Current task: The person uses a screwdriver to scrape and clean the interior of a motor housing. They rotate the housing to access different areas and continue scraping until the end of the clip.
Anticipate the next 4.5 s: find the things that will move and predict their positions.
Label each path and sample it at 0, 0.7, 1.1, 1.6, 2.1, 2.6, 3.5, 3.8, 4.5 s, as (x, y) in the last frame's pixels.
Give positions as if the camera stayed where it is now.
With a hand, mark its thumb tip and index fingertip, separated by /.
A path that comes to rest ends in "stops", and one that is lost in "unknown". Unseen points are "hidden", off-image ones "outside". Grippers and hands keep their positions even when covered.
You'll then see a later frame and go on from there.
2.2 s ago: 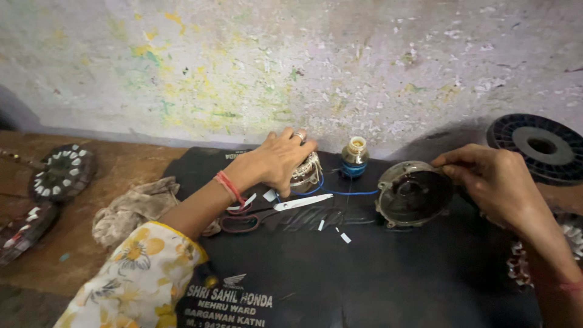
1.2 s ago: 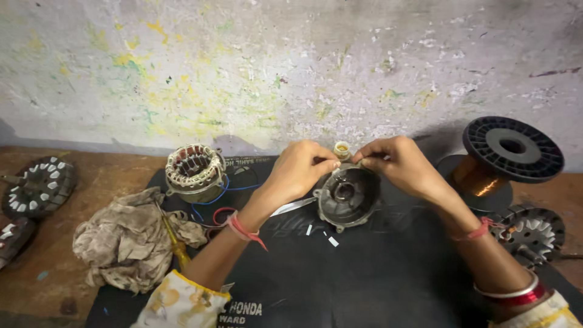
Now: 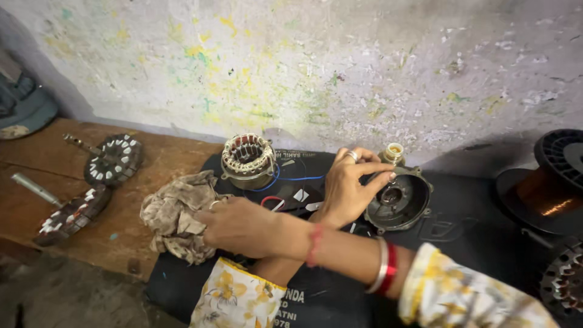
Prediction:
yellow and black screwdriver: (225, 218) (215, 201) (538, 176) (517, 211) (491, 216) (472, 210) (474, 211) (475, 211) (469, 193)
left hand: (390, 178)/(389, 168) (383, 179)/(385, 168) (369, 180)/(373, 169) (373, 178)/(376, 166) stops
right hand: (230, 242)/(227, 241) (238, 186)/(225, 178) (552, 167)/(558, 166) (487, 203)/(508, 203) (461, 212)/(485, 205) (443, 210)/(465, 202) (445, 211)/(464, 201) (443, 209)/(464, 199) (426, 191)/(432, 180)

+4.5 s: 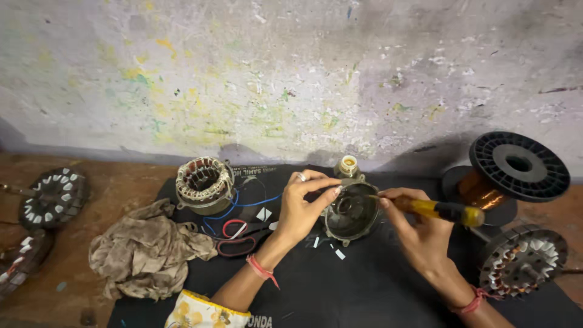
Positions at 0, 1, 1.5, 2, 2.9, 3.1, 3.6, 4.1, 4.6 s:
yellow and black screwdriver: (420, 207) (415, 217) (415, 220) (411, 223) (413, 227) (411, 225) (401, 238) (401, 238) (397, 241)
right hand: (385, 202)/(390, 191) (381, 212)/(387, 203) (380, 214)/(384, 203) (379, 215)/(382, 206) (377, 220)/(379, 210) (375, 219)/(378, 209) (368, 228)/(370, 220) stops

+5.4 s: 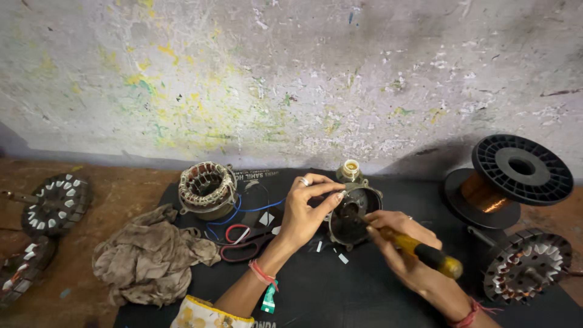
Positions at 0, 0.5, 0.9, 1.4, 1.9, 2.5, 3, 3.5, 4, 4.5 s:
yellow and black screwdriver: (405, 243) (403, 246) (403, 253) (408, 249) (405, 259) (394, 264) (406, 256) (394, 265) (390, 276) (395, 271)
right hand: (371, 232)/(373, 224) (371, 233)/(373, 226) (370, 238)/(373, 233) (372, 235)/(375, 229) (371, 241)/(374, 236) (365, 247)/(369, 241) (368, 238)/(373, 233) (364, 244)/(368, 239) (362, 249)/(364, 246) (364, 248)/(368, 244)

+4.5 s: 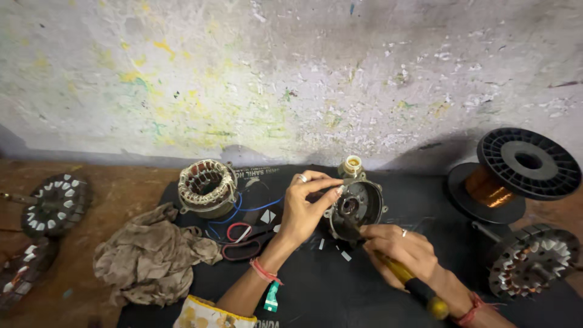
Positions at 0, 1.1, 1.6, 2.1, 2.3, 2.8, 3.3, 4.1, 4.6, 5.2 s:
yellow and black screwdriver: (399, 271) (399, 278) (386, 289) (430, 231) (417, 235) (425, 228) (419, 236) (416, 242) (422, 237) (416, 247)
right hand: (367, 247)/(371, 244) (368, 249)/(369, 247) (367, 262)/(364, 253) (388, 222)/(389, 216) (378, 225)/(380, 219) (383, 220)/(384, 215) (381, 225)/(383, 221) (378, 226)/(381, 223) (382, 222)/(384, 220) (377, 230)/(382, 229)

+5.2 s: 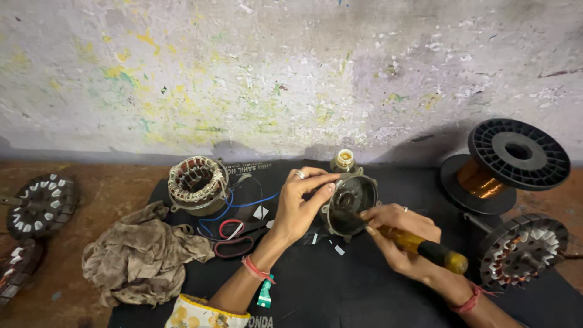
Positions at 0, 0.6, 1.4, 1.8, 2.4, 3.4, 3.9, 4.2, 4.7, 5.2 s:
yellow and black screwdriver: (408, 241) (405, 251) (396, 262) (398, 261) (397, 261) (391, 258) (389, 262) (388, 267) (391, 268) (384, 280)
left hand: (332, 190)/(337, 178) (333, 193)/(334, 175) (332, 191)/(334, 173) (328, 210)/(335, 174) (324, 200)/(335, 158) (335, 188)/(345, 157) stops
right hand: (369, 225)/(374, 224) (366, 233)/(370, 229) (371, 245)/(367, 237) (370, 246)/(369, 239) (366, 244)/(367, 241) (361, 237)/(362, 232) (361, 241)/(360, 234) (362, 244)/(359, 238) (363, 242)/(361, 237) (367, 259)/(360, 249)

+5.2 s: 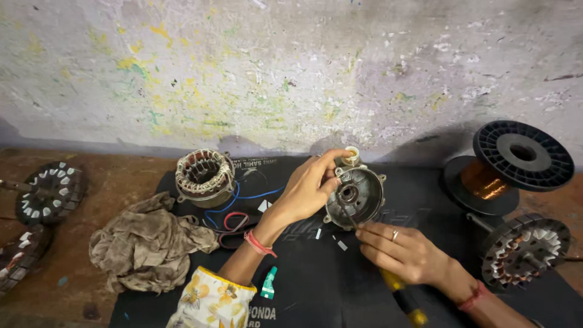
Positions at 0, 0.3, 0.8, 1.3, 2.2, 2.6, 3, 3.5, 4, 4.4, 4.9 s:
yellow and black screwdriver: (388, 274) (387, 270) (432, 230) (421, 219) (413, 237) (396, 264) (384, 277) (388, 279) (417, 269) (438, 221) (425, 220)
left hand: (337, 184)/(348, 153) (335, 184)/(347, 155) (337, 186)/(347, 161) (339, 188)/(350, 161) (341, 187)/(351, 161) (341, 186)/(351, 162) (336, 184)/(348, 161) (336, 185)/(347, 161) (334, 187)/(346, 167) (336, 190)/(345, 176) (335, 189)/(347, 177)
right hand: (371, 253)/(365, 243) (370, 248)/(365, 240) (389, 213)/(391, 207) (384, 206)/(386, 200) (375, 217)/(380, 215) (365, 232)/(372, 234) (369, 252)/(362, 242) (372, 256)/(366, 246) (377, 236)/(386, 241) (399, 206)/(404, 202) (388, 207)/(390, 199)

